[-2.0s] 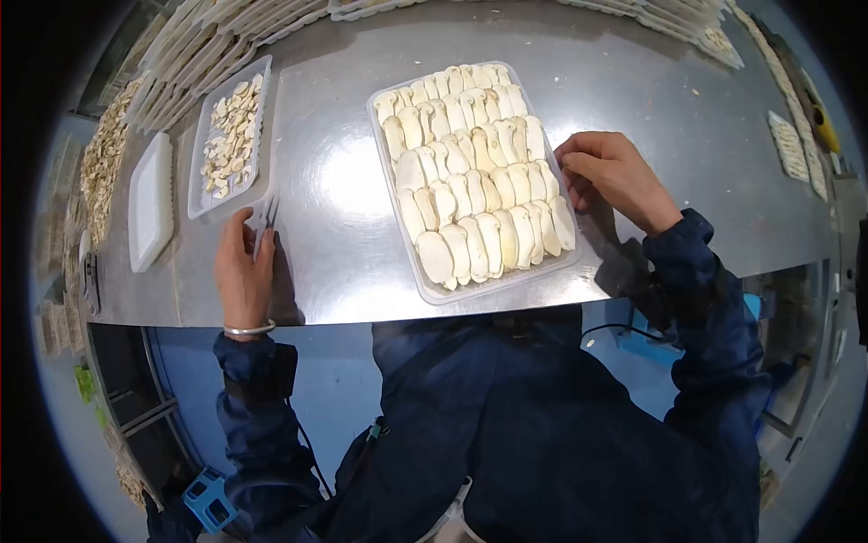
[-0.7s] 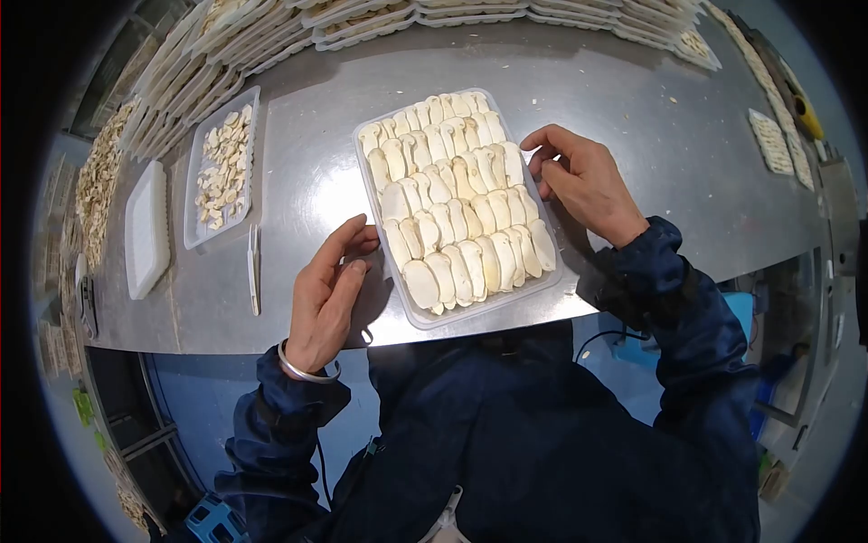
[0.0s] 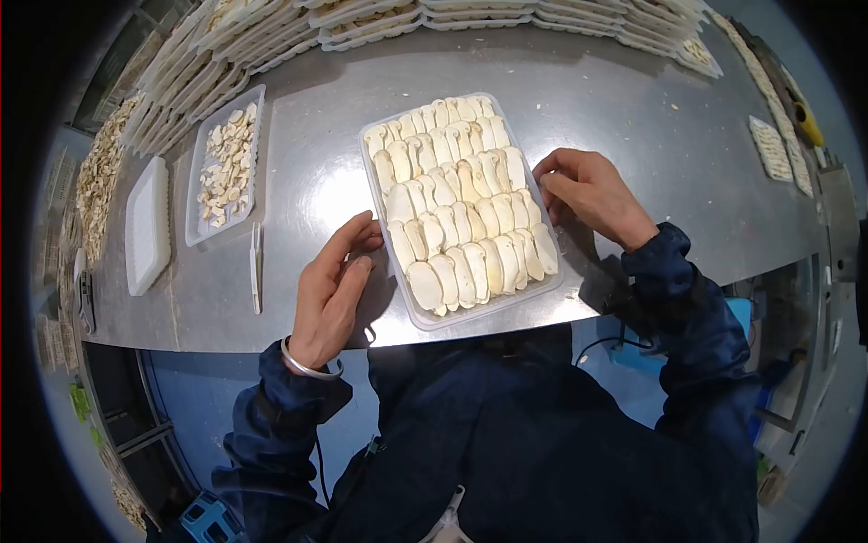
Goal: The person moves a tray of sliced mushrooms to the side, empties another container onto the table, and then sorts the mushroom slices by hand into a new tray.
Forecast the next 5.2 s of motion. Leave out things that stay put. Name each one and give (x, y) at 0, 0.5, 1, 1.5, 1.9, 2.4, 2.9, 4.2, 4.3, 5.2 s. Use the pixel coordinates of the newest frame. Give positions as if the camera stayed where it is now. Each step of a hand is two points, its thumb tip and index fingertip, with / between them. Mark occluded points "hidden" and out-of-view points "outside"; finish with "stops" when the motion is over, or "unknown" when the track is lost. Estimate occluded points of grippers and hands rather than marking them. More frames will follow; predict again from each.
tray of neatly arranged mushroom slices: (460, 208) (488, 201) (628, 163) (731, 185) (757, 222) (767, 232) (776, 217) (757, 108) stops
left hand: (366, 261)/(369, 213) (382, 257)/(390, 210) (337, 263)/(341, 224) (316, 290)/(318, 252) (312, 283)/(300, 252) (312, 275)/(301, 252) (227, 327)/(231, 329) (229, 327)/(244, 326) (231, 326)/(246, 325) (236, 342)/(251, 333)
right hand: (548, 184)/(535, 184) (567, 186)/(563, 193) (674, 186)/(666, 194) (751, 221)/(745, 227) (769, 258)/(763, 262) (775, 269)/(771, 272) (781, 252)/(779, 251) (762, 132)/(759, 130) (759, 136)/(756, 135) (700, 69)/(695, 69)

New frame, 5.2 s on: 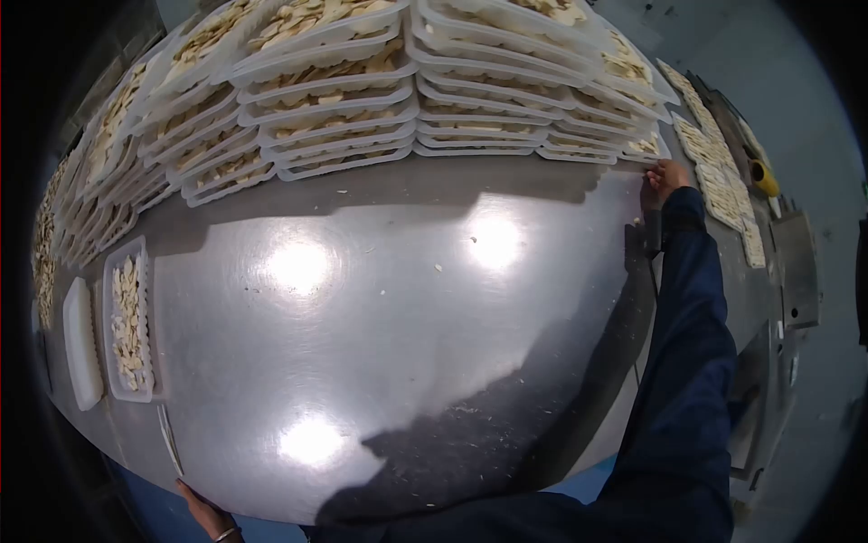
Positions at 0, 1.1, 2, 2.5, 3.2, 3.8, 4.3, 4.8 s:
clear ribbed plastic tray: (643, 144) (648, 142) (626, 300) (300, 394) (301, 407) (274, 395) (303, 403) (305, 398)
translucent plastic tray: hidden hidden (620, 314) (293, 417) (291, 436) (454, 287) (542, 248) (524, 187)
batch of cream and tan mushroom slices: (642, 143) hidden (625, 303) (294, 399) (298, 411) (273, 400) (302, 409) (302, 404)
batch of pale mushroom slices: hidden hidden hidden hidden hidden (471, 253) (517, 258) (485, 272)
left hand: (175, 479)/(187, 466) (175, 485)/(185, 473) (156, 485)/(180, 503) (196, 384)/(196, 353) (189, 359)/(193, 355) (156, 343)/(165, 344) (194, 352)/(204, 351) (142, 342)/(149, 322)
right hand: (659, 162)/(653, 162) (661, 151)/(657, 152) (690, 312)/(682, 294) (389, 319)/(376, 296) (394, 339)/(393, 341) (606, 260)/(594, 269) (683, 298)/(683, 293) (733, 374)/(747, 352)

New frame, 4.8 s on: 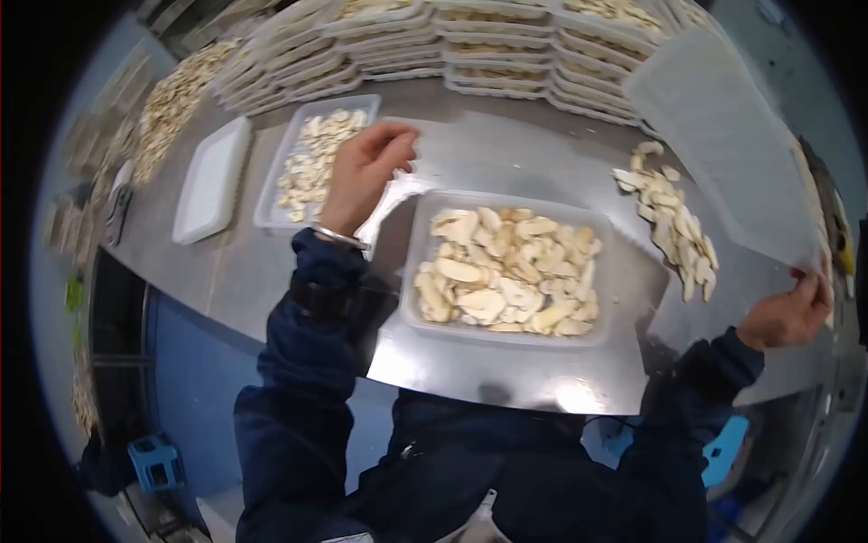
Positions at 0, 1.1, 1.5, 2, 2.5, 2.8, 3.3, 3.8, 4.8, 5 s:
clear ribbed plastic tray: (509, 269) (509, 269) (509, 269) (509, 269) (509, 269) (517, 269) (543, 213) (553, 167) (733, 159) (741, 174)
translucent plastic tray: (728, 147) (209, 175) (212, 177) stops
batch of cream and tan mushroom slices: (509, 270) (509, 270) (509, 270) (509, 270) (509, 270) (519, 273) (545, 215) (554, 172) (565, 199) (568, 201)
batch of pale mushroom slices: (667, 217) (667, 217) (667, 217) (667, 217) (667, 217) (667, 217) (687, 195) (693, 231) stops
left hand: (410, 143)/(417, 136) (167, 207)/(162, 206) (232, 190)/(220, 177) (338, 282)/(343, 242) (360, 280)/(359, 240) (420, 257)/(423, 215) (454, 193)/(458, 156) (444, 153)/(444, 110) (540, 290)/(584, 251) (575, 307)/(615, 289)
right hand: (812, 276)/(817, 265) (730, 213)/(719, 192) (729, 211)/(716, 190) (646, 246)/(648, 253) (632, 248)/(619, 221) (631, 231)/(618, 182) (657, 211)/(650, 200) (645, 214)/(647, 204) (748, 204)/(751, 211) (773, 220)/(768, 220)

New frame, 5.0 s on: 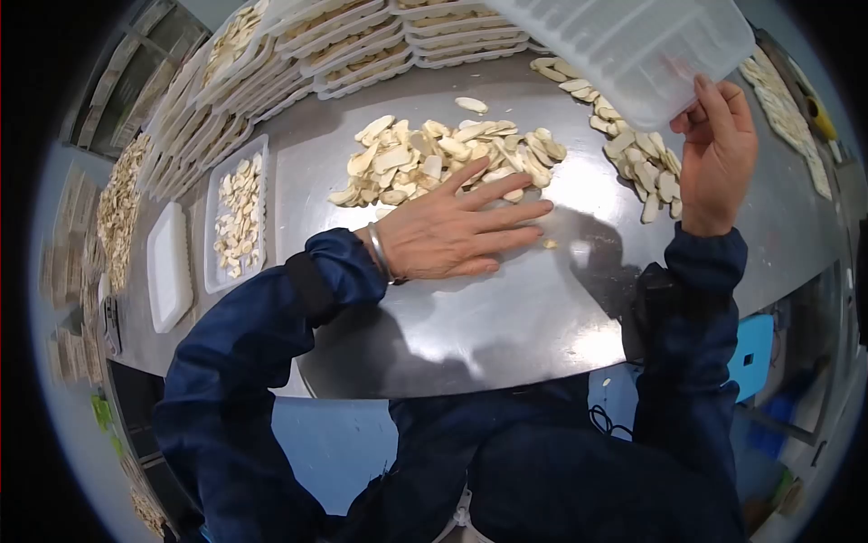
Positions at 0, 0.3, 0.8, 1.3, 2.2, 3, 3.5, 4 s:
clear ribbed plastic tray: (635, 41) (553, 122) (467, 322) (424, 308) stops
batch of cream and tan mushroom slices: (448, 160) (381, 142) (447, 151) stops
left hand: (499, 269)/(540, 233) (484, 190)/(502, 165) (310, 203)/(313, 196) (389, 197)/(385, 185) (489, 261)/(482, 240) (449, 271)/(453, 254) (451, 179)/(448, 164) (464, 161)/(440, 147)
right hand: (704, 83)/(700, 87) (697, 158)/(698, 163) (556, 280)/(579, 288) (544, 187)/(567, 202) (511, 237)/(508, 226) (513, 233)/(504, 232) (511, 233)/(508, 235) (514, 234)/(511, 235)

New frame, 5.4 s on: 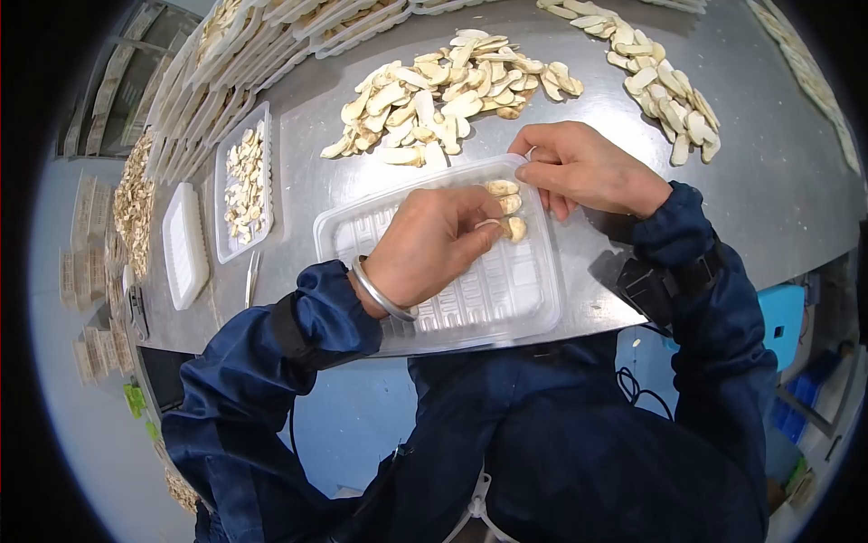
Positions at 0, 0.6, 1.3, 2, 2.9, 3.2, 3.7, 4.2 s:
mushroom slice with wide cap: (506, 228) (499, 220) (484, 214) stops
narrow browned mushroom slice: hidden hidden hidden (372, 136) (513, 236) (508, 231) stops
pale mushroom slice: hidden hidden hidden hidden hidden hidden (360, 93) (326, 99)
left hand: (499, 230)/(496, 227) (493, 218)/(486, 201) (355, 132)/(359, 124) (359, 139)/(357, 132) (488, 244)/(488, 224) (487, 221)/(479, 205) (362, 96)/(353, 87) (316, 99)/(312, 90)
right hand: (524, 172)/(518, 174) (525, 178)/(499, 155) (527, 152)/(512, 149) (525, 155)/(514, 155) (522, 157)/(511, 157) (520, 163)/(504, 152) (520, 161)/(509, 157) (518, 164)/(510, 159)

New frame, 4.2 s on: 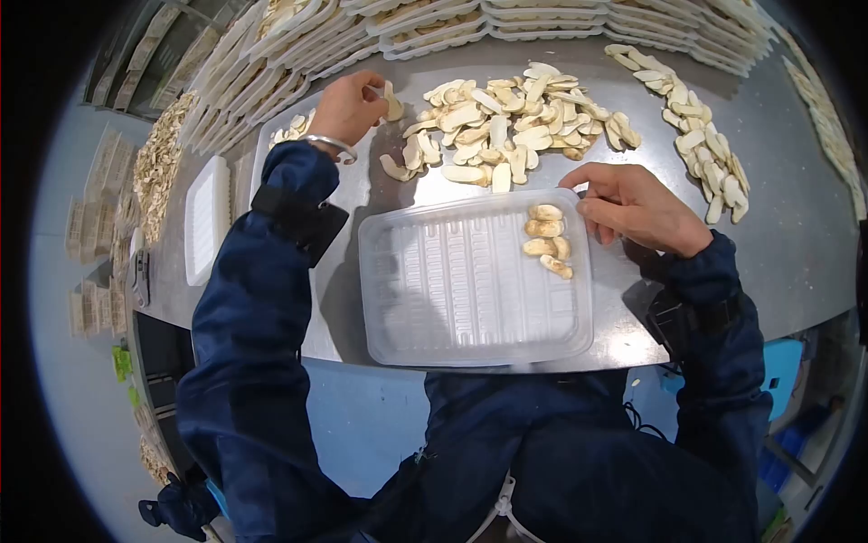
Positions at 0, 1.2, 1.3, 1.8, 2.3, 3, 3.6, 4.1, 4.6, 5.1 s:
small white mushroom piece: hidden (414, 97) (398, 87) hidden hidden hidden hidden hidden hidden hidden
orange-spotted mushroom slice: hidden hidden hidden hidden hidden (481, 106) (530, 176) (566, 289) (558, 288) (558, 288)
left hand: (383, 100)/(378, 89) (422, 110)/(418, 89) (410, 103)/(404, 88) (480, 90)/(490, 83) (479, 103)/(489, 94) (481, 113)/(488, 98) (514, 171)/(529, 165) (559, 284)/(567, 276) (491, 67)/(492, 57) (496, 82)/(489, 73)

